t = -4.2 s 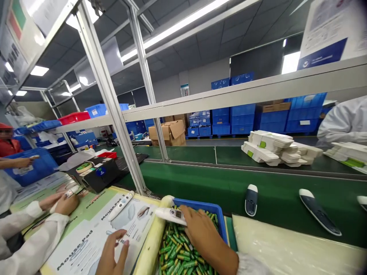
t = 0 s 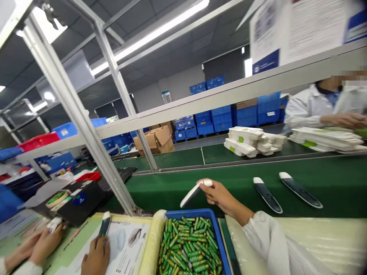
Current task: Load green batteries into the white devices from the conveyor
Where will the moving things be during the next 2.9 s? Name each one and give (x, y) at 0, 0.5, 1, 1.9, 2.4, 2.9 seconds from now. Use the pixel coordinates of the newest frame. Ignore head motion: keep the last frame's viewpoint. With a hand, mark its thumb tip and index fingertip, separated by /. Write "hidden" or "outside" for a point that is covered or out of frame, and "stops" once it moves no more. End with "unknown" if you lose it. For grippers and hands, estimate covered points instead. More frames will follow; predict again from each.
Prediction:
white and navy thermometer: (195, 192) (222, 193) (254, 198) stops
white and navy thermometer: (104, 227) (117, 246) outside (216, 194) (220, 205) (284, 206)
white and navy thermometer: hidden hidden hidden (91, 242) (91, 242) (102, 238)
right hand: (200, 182)/(200, 186) (221, 187)/(222, 184) outside/(159, 274) (213, 178)/(215, 179) (221, 186)/(215, 183) (217, 190)/(213, 191)

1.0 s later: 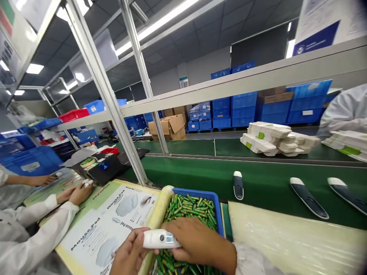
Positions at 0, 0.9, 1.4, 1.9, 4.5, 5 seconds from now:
white and navy thermometer: (162, 239) (224, 173) (226, 183) (290, 184) stops
white and navy thermometer: hidden (112, 199) (112, 199) (120, 197) (264, 181) (264, 181)
white and navy thermometer: hidden hidden hidden hidden (157, 252) (177, 196)
right hand: (173, 252)/(163, 229) (221, 167)/(224, 169) (228, 176)/(223, 173) (223, 179)/(220, 180) (174, 262)/(167, 242) (190, 205)/(186, 189)

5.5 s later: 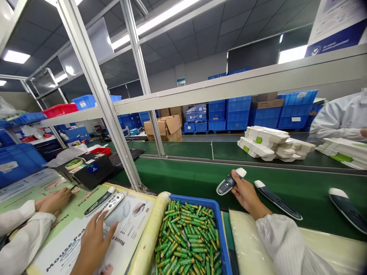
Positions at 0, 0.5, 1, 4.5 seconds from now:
white and navy thermometer: (231, 182) (232, 191) (243, 194) hidden
white and navy thermometer: (112, 205) (127, 208) (172, 223) (288, 200)
white and navy thermometer: (100, 202) (100, 202) (100, 202) (242, 188)
left hand: (115, 224)/(110, 215) (120, 218)/(121, 210) (125, 237)/(125, 219) unknown
right hand: (227, 172)/(231, 181) (225, 183)/(224, 177) (184, 233)/(176, 220) (238, 189)/(234, 186)

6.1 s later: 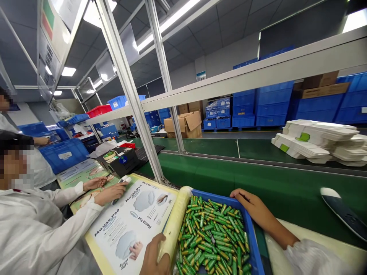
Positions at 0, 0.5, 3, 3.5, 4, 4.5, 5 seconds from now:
white and navy thermometer: hidden (135, 190) (258, 184) (192, 252) (185, 223) (251, 186) (270, 199)
white and navy thermometer: hidden hidden (151, 206) (151, 206) (151, 206) (155, 204) (160, 213)
right hand: (233, 192)/(231, 200) (233, 192)/(231, 201) (254, 172)/(258, 174) (195, 267)/(190, 243) (214, 224)/(201, 213) (251, 174)/(250, 175) (260, 183)/(262, 178)

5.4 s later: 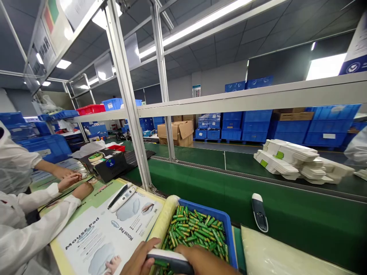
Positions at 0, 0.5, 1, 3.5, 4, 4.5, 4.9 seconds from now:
white and navy thermometer: (169, 260) (178, 217) (244, 201) (353, 238) stops
white and navy thermometer: (117, 196) (117, 196) (117, 196) hidden (170, 256) (195, 204) (238, 194)
white and navy thermometer: (123, 199) (123, 199) hidden (248, 207) (282, 219) stops
right hand: (183, 273)/(174, 249) (200, 220)/(188, 207) (239, 191)/(242, 190) (245, 199)/(245, 195) (183, 269)/(173, 246) (201, 212)/(200, 199) (237, 187)/(239, 191)

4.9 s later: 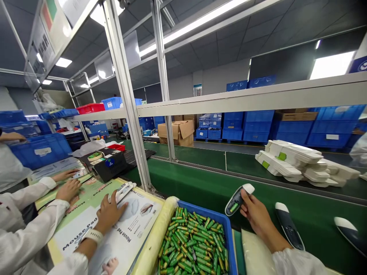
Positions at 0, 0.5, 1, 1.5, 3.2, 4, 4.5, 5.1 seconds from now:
white and navy thermometer: (239, 199) (231, 205) (173, 233) (191, 205) (323, 239) stops
white and navy thermometer: (125, 192) (129, 209) (136, 233) (135, 234) (183, 236) (247, 209) (265, 222) (265, 222)
white and navy thermometer: (120, 190) (123, 204) (127, 223) (127, 223) (127, 223) (127, 219) outside (184, 217)
left hand: (125, 200)/(116, 194) (124, 217)/(123, 210) (128, 246)/(129, 233) (130, 247)/(128, 240) (134, 270)/(139, 252) (125, 227)/(122, 223) unknown
right hand: (237, 192)/(239, 195) (236, 213)/(235, 205) (199, 225)/(188, 210) (201, 210)/(197, 203) (194, 238)/(189, 224) (244, 201)/(247, 201) outside/(176, 244) (197, 230)/(190, 212)

